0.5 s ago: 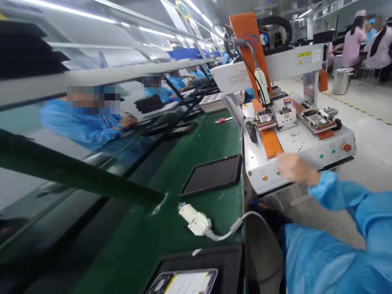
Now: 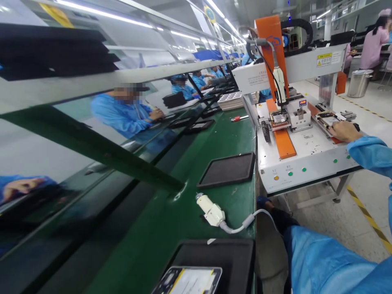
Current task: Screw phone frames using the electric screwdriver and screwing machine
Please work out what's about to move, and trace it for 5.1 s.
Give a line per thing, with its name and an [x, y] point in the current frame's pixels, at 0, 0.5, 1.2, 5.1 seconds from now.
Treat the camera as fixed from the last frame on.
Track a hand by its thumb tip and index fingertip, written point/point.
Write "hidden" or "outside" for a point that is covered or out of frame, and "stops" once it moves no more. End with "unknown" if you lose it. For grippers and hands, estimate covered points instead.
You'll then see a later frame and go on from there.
phone frame with white battery: [328, 121] [316, 122] [204, 287] [204, 287]
right hand: [331, 128]/[336, 129] [329, 127]/[327, 122] [220, 289]/[217, 270] unknown

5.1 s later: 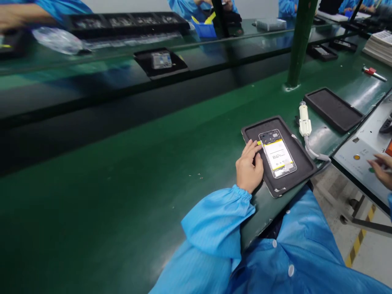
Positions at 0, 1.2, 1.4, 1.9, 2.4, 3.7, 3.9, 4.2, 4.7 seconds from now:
phone frame with white battery: [277, 153] [277, 153] [277, 153] [277, 153] [277, 153] [277, 153] [275, 152] [276, 152] [297, 140]
white electric screwdriver: [304, 120] [346, 137] [330, 133] [302, 134] [303, 134] [308, 124] [309, 128] stops
left hand: [257, 155]/[264, 147] [257, 154]/[266, 147] [258, 154]/[265, 147] [258, 154]/[265, 147] [258, 154]/[265, 147] [255, 154]/[263, 147] stops

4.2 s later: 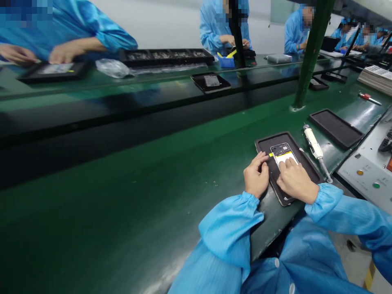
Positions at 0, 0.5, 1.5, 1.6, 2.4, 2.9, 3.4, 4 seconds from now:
phone frame with white battery: [285, 163] [304, 152] [284, 150] [282, 157] [282, 163] stops
left hand: [264, 163]/[270, 157] [264, 162]/[270, 157] [264, 164]/[269, 158] [264, 164]/[269, 159] [271, 165]/[269, 158] [265, 170]/[264, 163] [267, 172]/[268, 165] [271, 172]/[262, 162]
right hand: [283, 175]/[282, 168] [311, 154]/[312, 144] [290, 169]/[282, 152] [283, 174]/[275, 158] [311, 175]/[302, 165] [302, 171]/[300, 165] [281, 177]/[290, 171] [292, 166]/[293, 169]

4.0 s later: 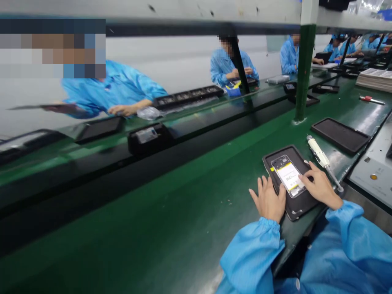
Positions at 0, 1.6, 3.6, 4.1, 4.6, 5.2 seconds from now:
black foam tray: [293, 180] [284, 197] hidden hidden hidden hidden
phone frame with white battery: [289, 176] [275, 184] hidden hidden hidden hidden
left hand: [281, 186]/[272, 177] [270, 175]/[261, 159] unknown
right hand: [300, 177]/[302, 181] [296, 186]/[293, 181] [263, 233]/[256, 215] unknown

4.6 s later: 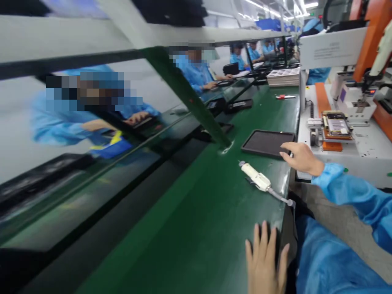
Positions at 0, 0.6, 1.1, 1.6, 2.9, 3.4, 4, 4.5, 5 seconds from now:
black foam tray: hidden [186, 143] [189, 143] hidden [248, 210] [247, 231] stops
phone frame with white battery: hidden [188, 141] [188, 141] hidden [245, 214] [234, 227] [218, 244] outside [294, 241]
phone frame with white battery: [337, 126] [337, 126] [337, 126] [337, 126] [337, 126] [333, 122] [337, 115] [241, 222] [243, 229]
left hand: [278, 253]/[275, 228] [262, 246]/[255, 230] [267, 236]/[259, 227] [272, 237]/[256, 226] unknown
right hand: [277, 158]/[275, 153] [242, 166]/[242, 161] [191, 164]/[192, 156] unknown

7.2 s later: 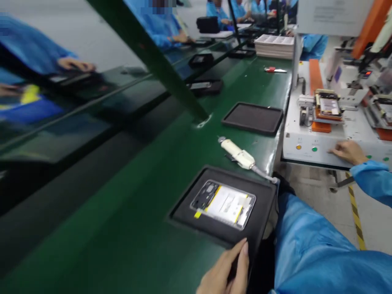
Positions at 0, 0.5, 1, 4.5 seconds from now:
black foam tray: [225, 208] [224, 210] [225, 213] [225, 263]
right hand: [326, 149]/[335, 152] [330, 149]/[339, 152] [309, 149]/[310, 147] unknown

